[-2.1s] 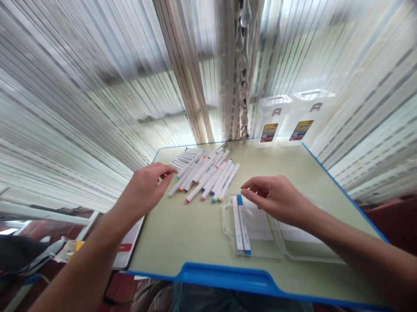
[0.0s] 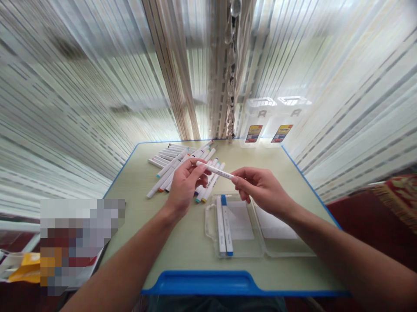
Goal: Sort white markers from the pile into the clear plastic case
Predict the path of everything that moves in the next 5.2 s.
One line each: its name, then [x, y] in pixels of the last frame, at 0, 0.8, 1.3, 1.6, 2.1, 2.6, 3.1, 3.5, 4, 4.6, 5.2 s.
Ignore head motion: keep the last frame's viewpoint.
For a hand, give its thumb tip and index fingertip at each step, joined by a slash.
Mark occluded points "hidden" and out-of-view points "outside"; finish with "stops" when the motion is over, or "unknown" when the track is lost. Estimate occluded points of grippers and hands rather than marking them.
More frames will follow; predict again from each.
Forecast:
white marker with light green end: [218, 172] [229, 170] [228, 173] [228, 175] [227, 173] [227, 173] [228, 172] stops
left hand: [209, 166]/[207, 166] [217, 182]/[221, 171] [214, 181]/[218, 177] [213, 179]/[218, 179] [217, 186]/[217, 175] [211, 178]/[217, 177] [216, 184]/[216, 175] [212, 174]/[215, 172] [216, 180]/[217, 170] [211, 178]/[216, 174] [215, 179]/[216, 172]
right hand: [229, 179]/[230, 184] [243, 164]/[241, 164] [242, 165]/[241, 166] [241, 166]/[240, 166] [241, 165]/[240, 167] [242, 166]/[241, 167] [242, 164]/[241, 166] [244, 164]/[245, 166] [245, 162]/[247, 166] [243, 165]/[244, 168] [244, 163]/[247, 166]

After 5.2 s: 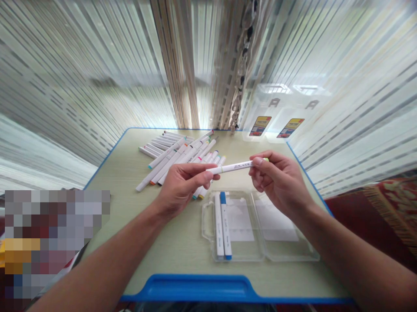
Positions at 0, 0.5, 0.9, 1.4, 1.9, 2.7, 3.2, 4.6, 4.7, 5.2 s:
white marker with light green end: [235, 166] [237, 167] [237, 167] [235, 169] [234, 171] [232, 175] [230, 178] [229, 181] [229, 182] [233, 185]
left hand: [216, 175]/[218, 166] [213, 169]/[217, 169] [217, 175]/[216, 170] [216, 173]/[212, 176] [218, 174]/[210, 177] [224, 182]/[222, 176] [220, 175]/[221, 177] [226, 186]/[220, 183] [226, 186]/[220, 184] [229, 190]/[228, 186]
right hand: [252, 159]/[254, 162] [253, 161]/[254, 162] [251, 162]/[252, 163] [250, 166]/[249, 166] [248, 168]/[248, 169] [236, 176]/[238, 176] [233, 181]/[235, 182] [230, 189]/[236, 183] [229, 189]/[236, 183] [226, 192]/[238, 188]

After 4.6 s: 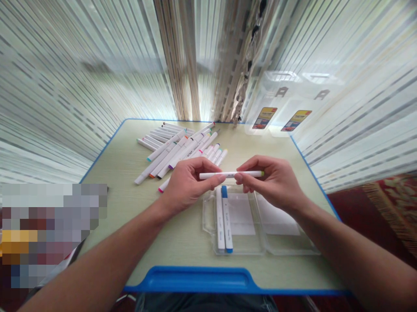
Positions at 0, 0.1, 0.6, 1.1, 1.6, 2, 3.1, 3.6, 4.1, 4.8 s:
white marker with light green end: [231, 174] [232, 176] [236, 179] [230, 171] [228, 166] [224, 165] [226, 161] [230, 157] [232, 158] [234, 164]
left hand: [228, 180]/[221, 176] [228, 180]/[222, 178] [231, 184]/[231, 180] [219, 166]/[221, 169] [212, 159]/[213, 163] [208, 158]/[211, 163] [208, 155]/[213, 157] [208, 156]/[217, 153] [212, 162]/[220, 155] [221, 167]/[218, 164]
right hand: [232, 182]/[239, 176] [232, 183]/[238, 177] [228, 186]/[241, 182] [233, 178]/[234, 175] [244, 171]/[234, 163] [247, 173]/[234, 162] [252, 158]/[240, 158] [254, 151]/[246, 153] [256, 150]/[248, 152] [243, 166]/[247, 165]

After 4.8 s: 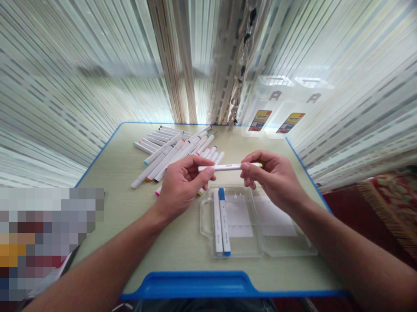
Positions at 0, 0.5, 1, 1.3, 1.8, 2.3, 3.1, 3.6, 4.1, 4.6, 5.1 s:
white marker with light green end: [230, 166] [235, 179] [237, 181] [235, 180] [227, 171] [219, 163] [223, 160] [226, 159] [228, 161] stops
left hand: [217, 170]/[215, 167] [224, 182]/[222, 178] [227, 185]/[229, 181] [226, 184]/[227, 179] [217, 170]/[215, 166] [205, 163]/[206, 159] [201, 158]/[207, 158] [200, 161]/[213, 157] [204, 168]/[217, 157] [214, 175]/[222, 160] [205, 166]/[216, 163]
right hand: [239, 169]/[243, 167] [226, 184]/[234, 182] [225, 185]/[235, 185] [226, 184]/[233, 184] [232, 176]/[227, 172] [236, 172]/[229, 161] [250, 156]/[238, 155] [251, 152]/[241, 153] stops

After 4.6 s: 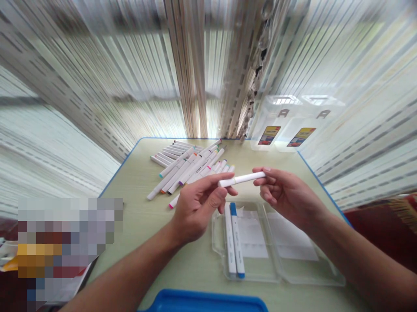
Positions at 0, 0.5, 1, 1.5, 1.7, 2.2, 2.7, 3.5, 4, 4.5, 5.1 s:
white marker with light green end: [243, 179] [242, 177] [242, 177] [242, 177] [242, 177] [242, 178] [240, 180] [246, 192] [250, 196] [249, 196] [246, 194]
left hand: [227, 191]/[234, 176] [218, 181]/[229, 178] [223, 180]/[231, 176] [227, 183]/[232, 177] [228, 183]/[232, 179] [227, 182]/[229, 179] [228, 183]/[227, 181] [237, 195]/[237, 191] [239, 199]/[242, 194] [241, 201]/[240, 197] [237, 194]/[235, 192]
right hand: [261, 169]/[253, 171] [263, 168]/[254, 170] [265, 167]/[257, 169] [265, 167]/[257, 169] [264, 167]/[257, 169] [264, 168]/[256, 170] [262, 171]/[256, 174] [241, 195]/[244, 195] [239, 201]/[244, 201] [238, 201]/[243, 199] [240, 198]/[242, 197]

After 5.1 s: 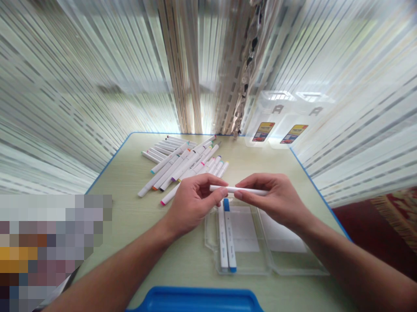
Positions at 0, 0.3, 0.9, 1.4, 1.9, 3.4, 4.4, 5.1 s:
white marker with light green end: [239, 190] [238, 189] [234, 185] [225, 182] [226, 180] [233, 173] [231, 176] [239, 189]
left hand: [230, 190]/[228, 188] [229, 189]/[227, 188] [219, 181]/[219, 184] [210, 175]/[211, 178] [207, 172]/[210, 175] [208, 175]/[221, 169] [218, 179]/[220, 173] [231, 194]/[229, 190]
right hand: [233, 194]/[235, 194] [235, 191]/[235, 192] [237, 189]/[233, 187] [241, 187]/[234, 181] [250, 185]/[239, 177] [258, 167]/[249, 167] [250, 172]/[244, 172] [232, 193]/[233, 193]

